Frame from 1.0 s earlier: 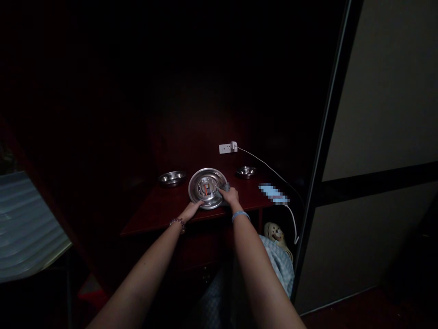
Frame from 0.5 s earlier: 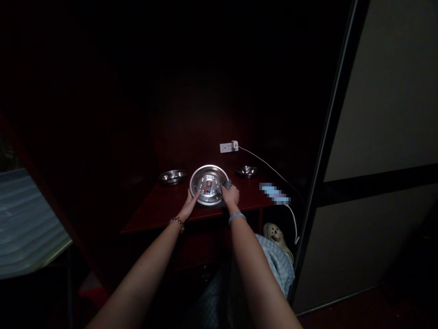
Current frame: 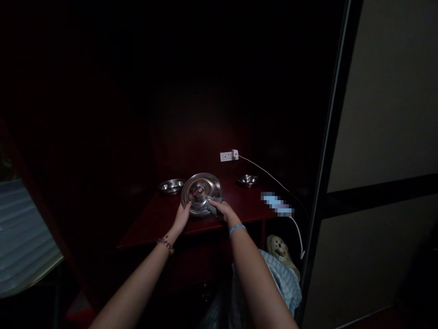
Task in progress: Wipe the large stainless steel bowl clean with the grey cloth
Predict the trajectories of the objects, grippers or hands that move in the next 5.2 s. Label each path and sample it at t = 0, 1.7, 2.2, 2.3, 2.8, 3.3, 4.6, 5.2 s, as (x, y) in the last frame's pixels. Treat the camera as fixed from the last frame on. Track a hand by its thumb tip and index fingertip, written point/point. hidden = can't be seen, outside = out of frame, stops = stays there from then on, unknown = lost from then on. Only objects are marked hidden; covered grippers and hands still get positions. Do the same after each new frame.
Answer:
large stainless steel bowl: (201, 195) (209, 197) (212, 190) (215, 192) (212, 194) (215, 193) (212, 197) (208, 193)
grey cloth: (214, 205) (224, 200) (220, 203) (224, 201) (227, 198) (226, 201) (228, 198) (233, 190)
left hand: (190, 199)/(189, 192) (198, 202)/(201, 189) (211, 205)/(212, 198) (208, 205)/(208, 195) (202, 198)/(198, 184) unknown
right hand: (208, 201)/(208, 203) (217, 199)/(220, 202) (218, 199)/(219, 200) (219, 199)/(222, 200) (221, 196)/(225, 199) (223, 200)/(227, 204) (225, 195)/(228, 199) (233, 188)/(237, 191)

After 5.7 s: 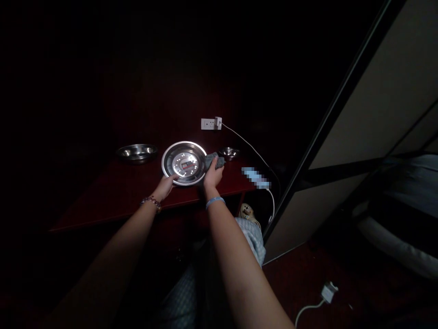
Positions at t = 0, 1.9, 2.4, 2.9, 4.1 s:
grey cloth: (215, 162) (198, 170) (206, 170) (208, 169) (210, 161)
right hand: (216, 158)/(216, 162) (193, 169)/(198, 176) (201, 168)/(205, 172) (204, 168)/(202, 170) (206, 162)/(211, 162)

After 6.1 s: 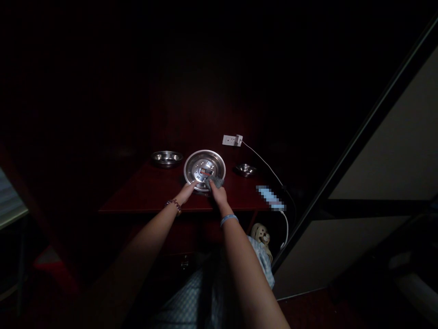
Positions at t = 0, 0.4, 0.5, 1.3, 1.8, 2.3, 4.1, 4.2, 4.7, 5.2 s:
large stainless steel bowl: (205, 171) (206, 172) (207, 173) (210, 176) (209, 176) (209, 176) (209, 173) (208, 173) (208, 178) (210, 179)
grey cloth: hidden (219, 183) (221, 183) (226, 182) (224, 183) (226, 181) (224, 182) (224, 182) (211, 179) (214, 177)
left hand: (200, 179)/(201, 178) (201, 183)/(201, 184) (200, 184)/(200, 186) (203, 186)/(202, 188) (206, 186)/(206, 183) (201, 186)/(202, 184) (206, 183)/(207, 180) (203, 182)/(205, 180) (197, 179)/(199, 179) (198, 180)/(200, 178)

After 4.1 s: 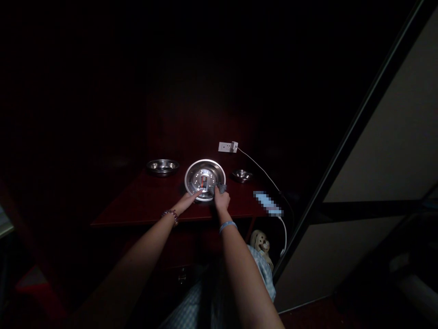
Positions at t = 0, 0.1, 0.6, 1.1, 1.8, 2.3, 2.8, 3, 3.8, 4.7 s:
large stainless steel bowl: (205, 180) (205, 181) (205, 186) (206, 186) (211, 189) (204, 186) (197, 176) (197, 177) (200, 179) (205, 183)
grey cloth: (220, 189) (220, 189) (207, 186) (210, 185) (201, 187) (198, 194) (220, 176) (232, 181) (214, 186) (221, 188)
left hand: (202, 191)/(203, 188) (200, 189)/(201, 187) (194, 187)/(195, 186) (195, 188)/(196, 185) (196, 183)/(199, 180) (191, 181)/(194, 179) (185, 179)/(186, 176) (186, 180)/(188, 178) (190, 181)/(194, 181) (196, 186)/(198, 186)
right hand: (216, 186)/(215, 191) (216, 186)/(216, 191) (205, 190)/(210, 178) (214, 188)/(214, 178) (200, 190)/(200, 184) (200, 193)/(198, 193) (223, 182)/(224, 176) (232, 183)/(235, 181) (213, 182)/(220, 182) (213, 189)/(214, 190)

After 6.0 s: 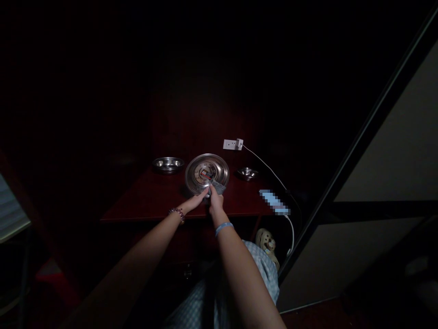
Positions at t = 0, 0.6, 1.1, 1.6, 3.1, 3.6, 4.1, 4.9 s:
large stainless steel bowl: (207, 176) (209, 176) (211, 178) (210, 181) (217, 178) (212, 182) (216, 183) (211, 184)
grey cloth: (217, 188) (220, 187) (226, 184) (227, 185) stops
right hand: (210, 185)/(210, 184) (214, 185)/(214, 185) (220, 184)/(221, 184) (221, 182)/(222, 183) (225, 184)/(227, 188) (222, 186)/(224, 187) (226, 184)/(227, 186) (222, 186)/(224, 187)

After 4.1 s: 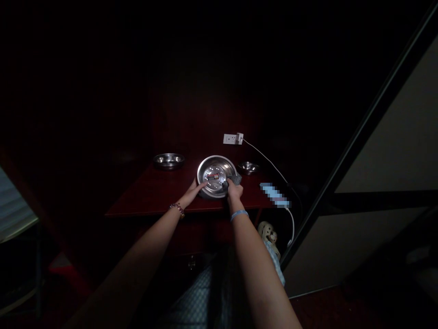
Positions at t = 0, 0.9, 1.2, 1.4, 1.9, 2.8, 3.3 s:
grey cloth: (233, 181) (231, 180) (234, 182) (231, 182) (227, 183) (223, 184) (227, 182)
left hand: (208, 182)/(207, 175) (201, 182)/(202, 181) (210, 184)/(209, 177) (214, 189)/(213, 179) (206, 183)/(207, 183) (209, 186)/(210, 184) (198, 182)/(197, 182)
right hand: (227, 179)/(229, 180) (223, 181)/(225, 181) (227, 179)/(228, 179) (225, 179)/(226, 180) (219, 181)/(221, 181) (218, 180)/(217, 181) (221, 180)/(222, 181)

